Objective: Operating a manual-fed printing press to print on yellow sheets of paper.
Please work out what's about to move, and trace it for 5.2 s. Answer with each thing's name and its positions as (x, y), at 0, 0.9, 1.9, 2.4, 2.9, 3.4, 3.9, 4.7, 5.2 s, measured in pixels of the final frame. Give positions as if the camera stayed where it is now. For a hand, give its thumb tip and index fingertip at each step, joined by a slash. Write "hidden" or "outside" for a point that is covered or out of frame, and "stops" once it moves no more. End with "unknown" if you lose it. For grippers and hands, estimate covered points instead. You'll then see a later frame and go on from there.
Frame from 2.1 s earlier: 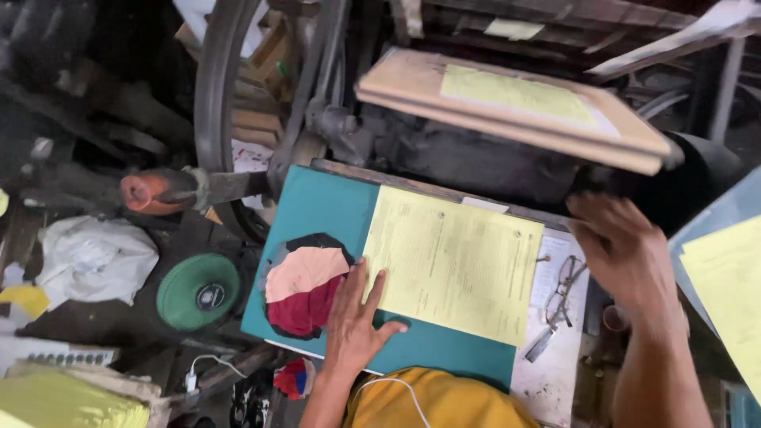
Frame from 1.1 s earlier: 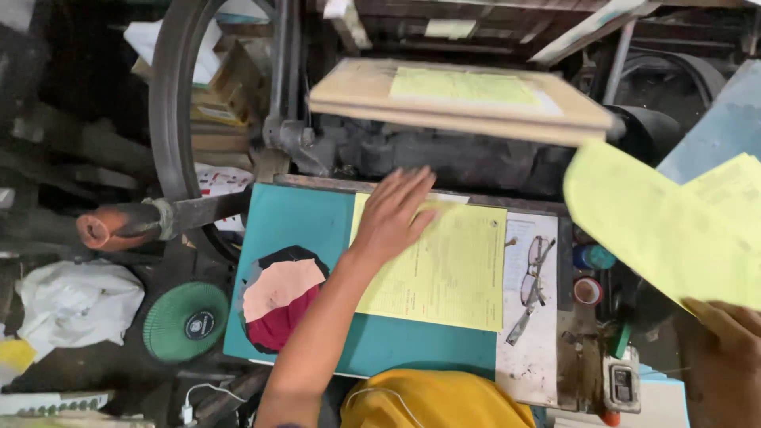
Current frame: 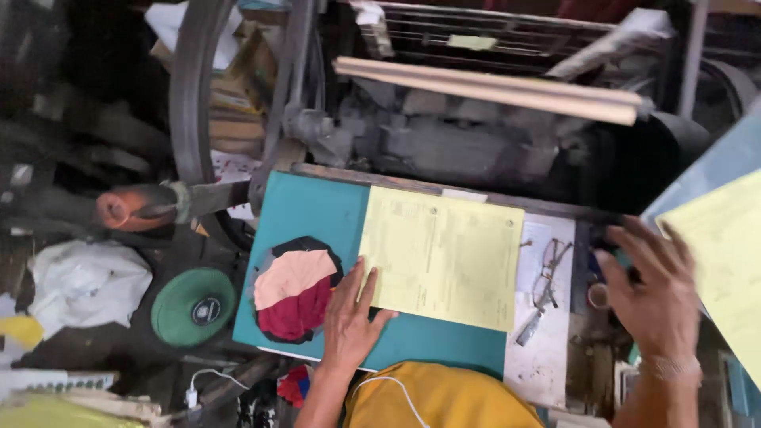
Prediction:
yellow printed sheet: (722, 262) (696, 241) (484, 95) (478, 126) (473, 152) (468, 176) (451, 255) stops
yellow printed sheet: hidden (717, 247) (717, 247) (717, 247) (605, 178) (507, 119) (475, 100) (487, 107) (494, 111)
yellow printed sheet: hidden hidden hidden hidden hidden (688, 234) (688, 234) (745, 266) (622, 184)
left hand: (395, 319)/(372, 268) (477, 199)/(468, 162) (403, 317)/(371, 261) (417, 302)/(398, 245) (436, 227)/(424, 192) (414, 189)/(423, 170) (400, 316)/(368, 262) (407, 295)/(383, 243) (482, 176)/(468, 123)
right hand: (598, 255)/(610, 231) (709, 319)/(705, 305) (540, 198)/(537, 173) unknown

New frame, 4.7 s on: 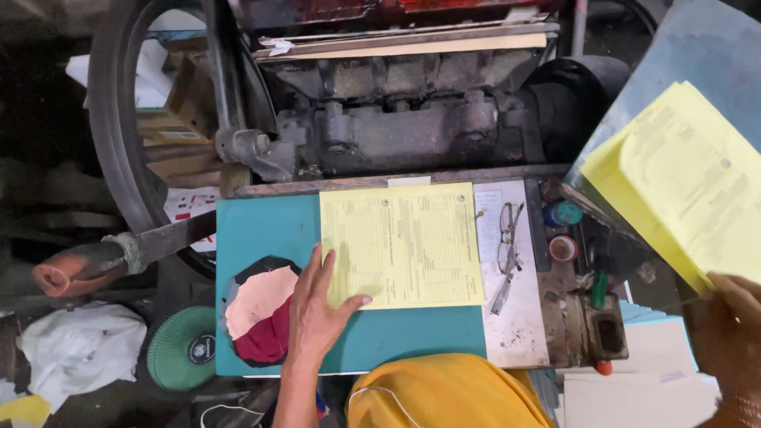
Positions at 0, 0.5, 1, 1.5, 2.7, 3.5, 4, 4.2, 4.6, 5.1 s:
yellow printed sheet: (401, 90) (411, 92) (380, 240) (401, 242) (401, 242) hidden hidden hidden hidden hidden
yellow printed sheet: (692, 190) (552, 137) (404, 77) hidden (416, 85) (411, 243) (411, 243) (411, 243) (411, 243) hidden
yellow printed sheet: hidden (569, 162) (569, 162) (652, 173) (572, 116) hidden hidden hidden (411, 91) (384, 229)
yellow printed sheet: hidden hidden hidden hidden (606, 106) (606, 106) (606, 106) (688, 189) (618, 154) (405, 78)
left hand: (366, 296)/(330, 250) (418, 159)/(391, 110) (336, 289)/(340, 267) (374, 315)/(339, 271) (412, 155)/(380, 100) (376, 321)/(328, 271) (379, 316)/(343, 257) (384, 297)/(341, 240) (422, 154)/(394, 110) (331, 276)/(337, 256)
right hand: (706, 295)/(715, 288) (604, 184)/(588, 181) (462, 95)/(448, 93) (636, 249)/(669, 222) (646, 167)/(631, 158) (523, 154)/(530, 124) (720, 291)/(720, 288) (703, 291)/(701, 291) (669, 195)/(660, 191) (474, 92)/(464, 89)

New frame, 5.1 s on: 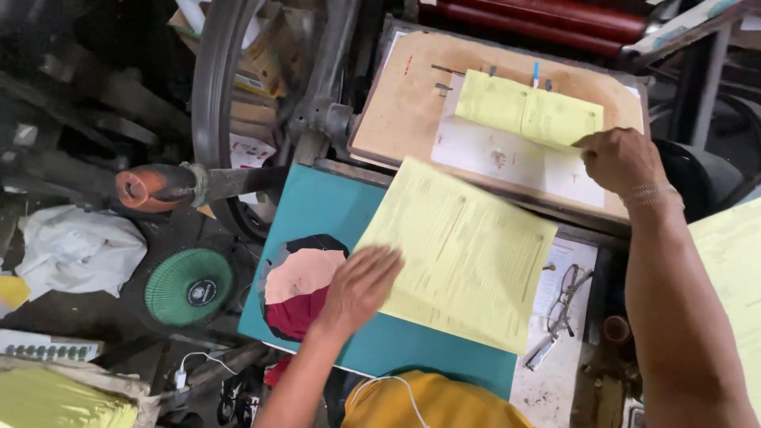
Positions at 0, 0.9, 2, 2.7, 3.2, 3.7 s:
yellow printed sheet: (458, 253) (463, 272) hidden hidden hidden hidden
yellow printed sheet: (527, 112) hidden (455, 274) (461, 255) stops
yellow printed sheet: (731, 273) outside (514, 116) hidden hidden (518, 178)
left hand: (384, 275)/(398, 259) (410, 325)/(392, 263) (376, 301)/(391, 279) (399, 304)/(392, 252) (472, 202)/(472, 167) (467, 173)/(467, 139)
right hand: (588, 152)/(578, 146) outside (584, 160)/(569, 147) (522, 396)/(522, 399) (522, 385)/(526, 396) (525, 377)/(529, 386)

